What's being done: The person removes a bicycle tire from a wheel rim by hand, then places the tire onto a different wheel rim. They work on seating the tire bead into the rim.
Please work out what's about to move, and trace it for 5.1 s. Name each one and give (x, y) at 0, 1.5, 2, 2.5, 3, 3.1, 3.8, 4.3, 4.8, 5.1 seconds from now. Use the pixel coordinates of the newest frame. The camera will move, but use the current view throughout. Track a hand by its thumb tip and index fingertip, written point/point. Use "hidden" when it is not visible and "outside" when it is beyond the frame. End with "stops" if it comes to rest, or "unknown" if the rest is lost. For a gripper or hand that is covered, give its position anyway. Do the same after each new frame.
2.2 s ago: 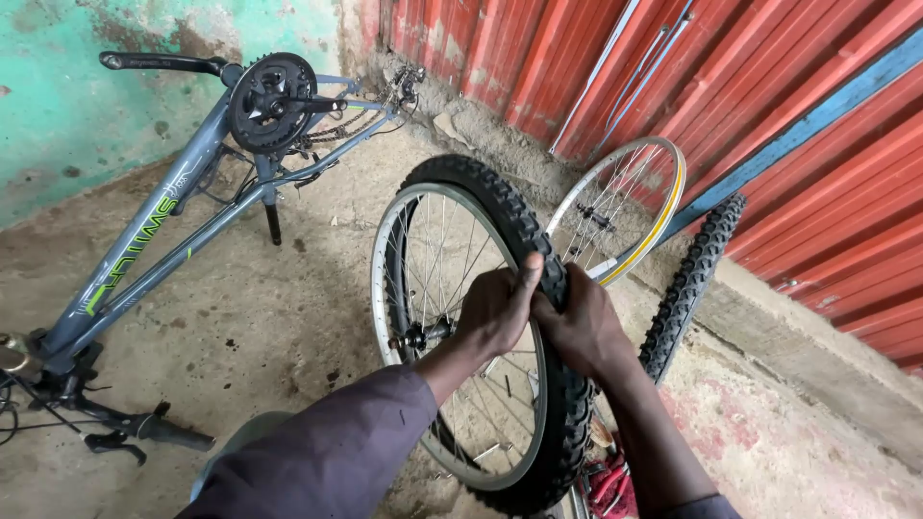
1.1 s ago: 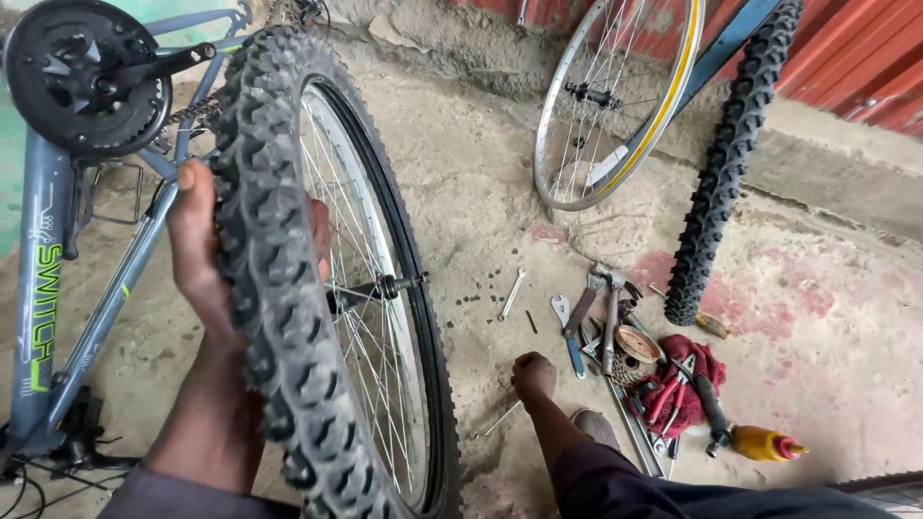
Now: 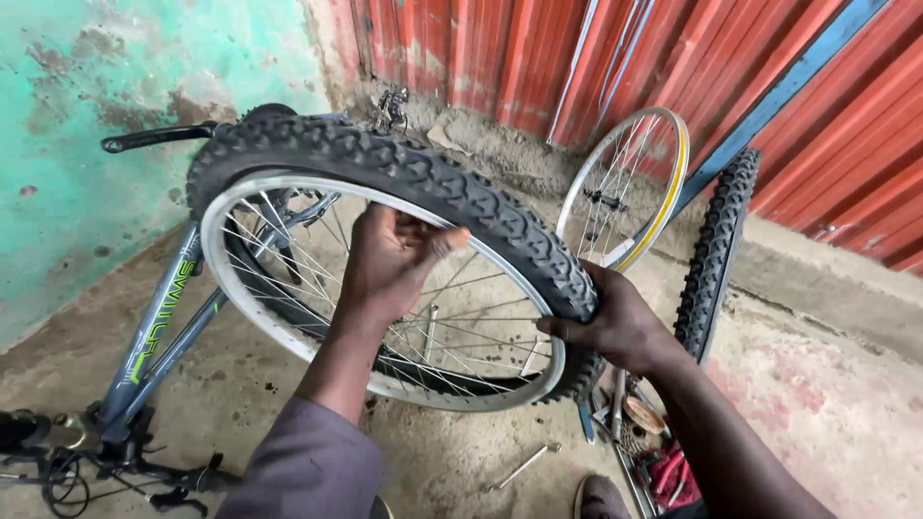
bicycle wheel with knobby black tire: (397, 267) (391, 264) (430, 295) (448, 317) (457, 313) (460, 309) (444, 290) (405, 276) (421, 278) (409, 286)
left hand: (464, 239)/(436, 214) (287, 154)/(294, 165) (270, 209)/(295, 226) (327, 256)/(315, 276) (473, 259)/(481, 284) (472, 270)/(490, 282) (468, 249)/(451, 223) (450, 228)/(427, 212) (445, 230)/(432, 224) (374, 201)/(363, 197)
right hand: (544, 339)/(551, 297) (569, 296)/(582, 253) (529, 303)/(550, 269) (510, 312)/(528, 278) (514, 302)/(531, 265) (519, 298)/(537, 259) (574, 332)/(575, 302) (543, 306)/(587, 243) (568, 316)/(568, 269) (596, 353)/(588, 278)

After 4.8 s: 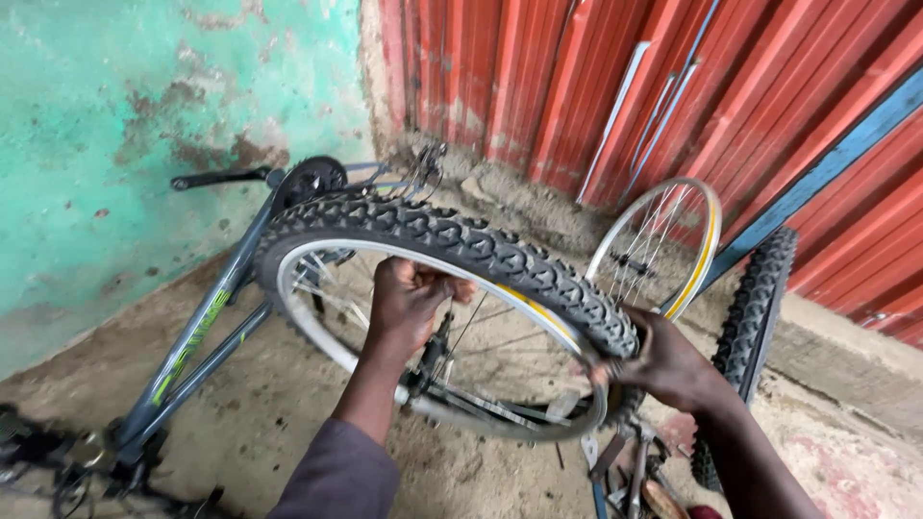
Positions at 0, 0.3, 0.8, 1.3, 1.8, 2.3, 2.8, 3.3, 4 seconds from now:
bicycle wheel with knobby black tire: (444, 324) (433, 331) (410, 317) (427, 316) (435, 321) (484, 335) (515, 356) (539, 353) (527, 352)
left hand: (472, 281)/(461, 274) (407, 248)/(397, 244) (385, 235)/(371, 240) (331, 221)/(333, 240) (315, 226)/(318, 243) (461, 302)/(435, 314) (536, 332)/(539, 347) (433, 295)/(443, 297) (537, 339)/(535, 356)
right hand: (591, 380)/(595, 330) (620, 422)/(618, 340) (572, 375)/(587, 343) (626, 378)/(623, 346) (602, 345)/(625, 351) (550, 350)/(578, 326) (563, 349)/(586, 324) (585, 335)/(612, 319) (568, 343)/(596, 323)

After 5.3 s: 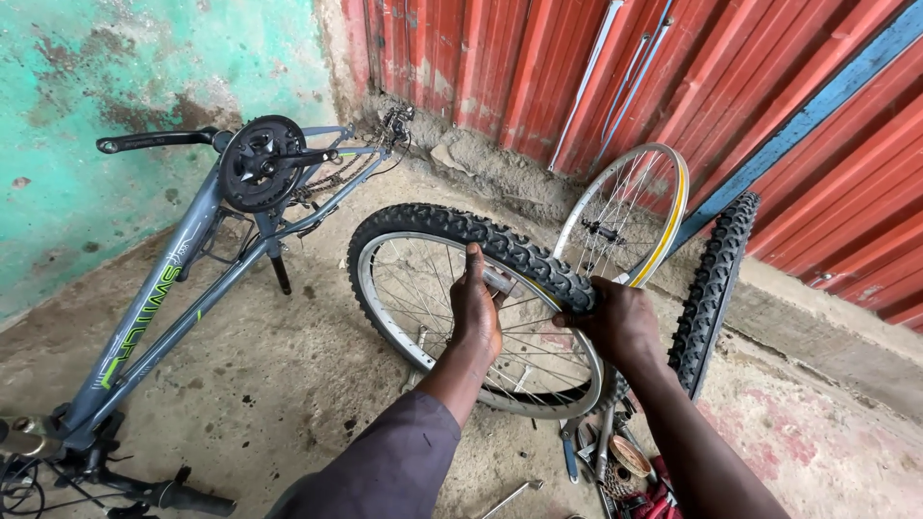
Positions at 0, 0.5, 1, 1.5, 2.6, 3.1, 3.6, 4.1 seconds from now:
bicycle wheel with knobby black tire: (483, 311) (464, 310) (447, 302) (446, 303) (449, 321) (449, 324) (427, 328) (406, 320)
left hand: (471, 248)/(485, 268) (417, 233)/(439, 264) (397, 223)/(415, 262) (397, 228)/(420, 258) (351, 255)/(375, 275) (475, 353)/(512, 269) (429, 322)/(456, 287) (440, 314)/(447, 302)
right hand: (556, 326)/(584, 306) (552, 372)/(545, 319) (552, 352)/(569, 329) (544, 344)/(565, 319) (525, 332)/(545, 301) (500, 343)/(508, 309) (512, 382)/(514, 349) (480, 348)/(489, 328)

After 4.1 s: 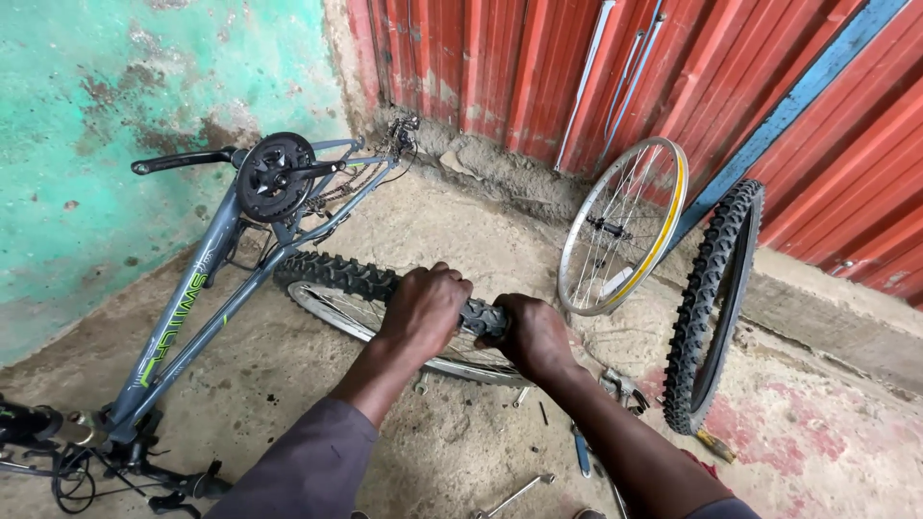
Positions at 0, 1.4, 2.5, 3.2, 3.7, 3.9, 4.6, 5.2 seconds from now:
bicycle wheel with knobby black tire: (418, 317) (432, 331) (437, 339) (438, 340) (444, 328) (463, 316) (482, 308) (491, 299)
left hand: (450, 311)/(457, 300) (465, 309)/(467, 284) (476, 326)/(474, 289) (476, 326)/(474, 283) (517, 271)/(483, 239) (493, 245)/(464, 220) (502, 275)/(489, 282) (501, 270)/(480, 286)
right hand: (489, 343)/(498, 323) (501, 326)/(511, 302) (505, 346)/(518, 319) (503, 343)/(517, 318) (512, 329)/(531, 311) (526, 323)/(544, 307) (535, 387)/(536, 345) (554, 366)/(553, 342)

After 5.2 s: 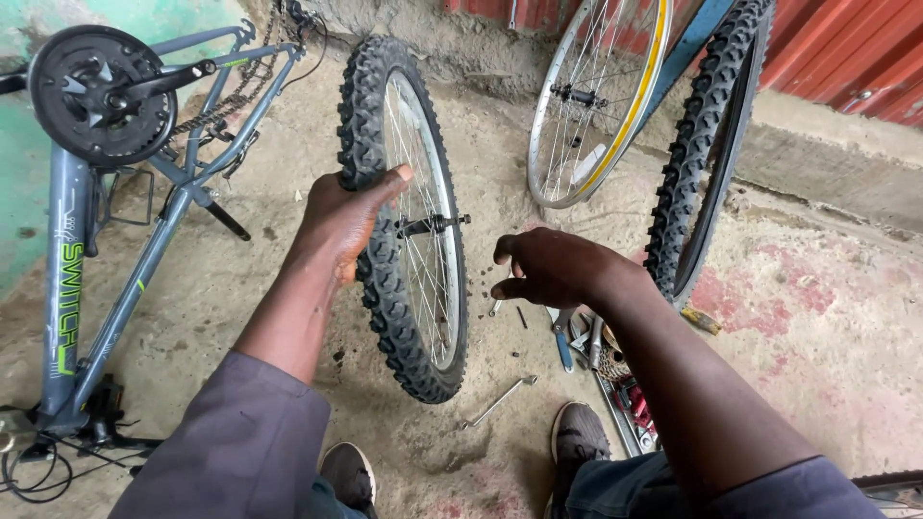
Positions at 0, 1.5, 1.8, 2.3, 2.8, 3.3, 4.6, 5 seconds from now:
bicycle wheel with knobby black tire: (404, 223) (414, 313) (394, 290) (389, 262) (391, 281) (365, 294) (368, 314) (360, 315)
left hand: (408, 184)/(390, 207) (381, 194)/(389, 208) (394, 249)/(363, 241) (380, 237)/(358, 218) (387, 242)/(346, 191) (334, 232)/(312, 203) (353, 277)/(335, 235) (313, 293)/(312, 255)
right hand: (496, 293)/(500, 259) (447, 118)/(424, 162) (518, 103)/(481, 124) (372, 346)/(370, 267) (355, 273)/(384, 254) (409, 276)/(399, 255) (473, 138)/(456, 158) (504, 157)/(486, 177)

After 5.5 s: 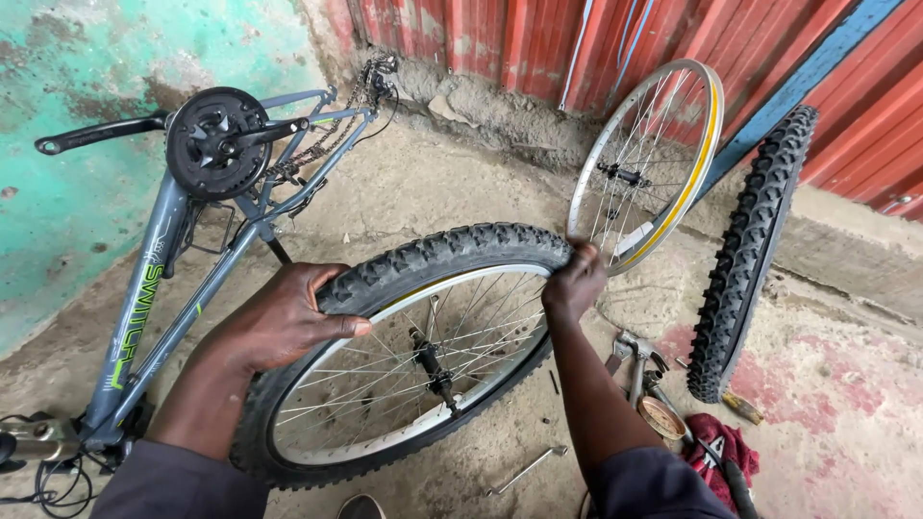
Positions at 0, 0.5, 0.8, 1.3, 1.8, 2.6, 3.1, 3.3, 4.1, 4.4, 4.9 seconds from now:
bicycle wheel with knobby black tire: (411, 356) (390, 352) (366, 364) (360, 360) (417, 331) (400, 351) (421, 336) (428, 334) (379, 354) (395, 354) (399, 359)
left hand: (340, 317)/(346, 288) (306, 336)/(289, 275) (296, 338)/(290, 292) (389, 316)/(395, 292) (341, 303)/(334, 263) (387, 315)/(393, 287) (384, 289)/(375, 229) (351, 298)/(337, 253) (351, 309)/(345, 287) (392, 309)/(396, 275) (401, 318)/(409, 280)
right hand: (590, 253)/(565, 245) (587, 216)/(568, 233) (548, 274)/(543, 287) (413, 342)/(410, 244) (512, 304)/(523, 263) (469, 315)/(470, 276) (497, 301)/(502, 257) (504, 298)/(510, 255) (507, 320)/(511, 280) (459, 322)/(460, 273) (455, 328)/(456, 291)

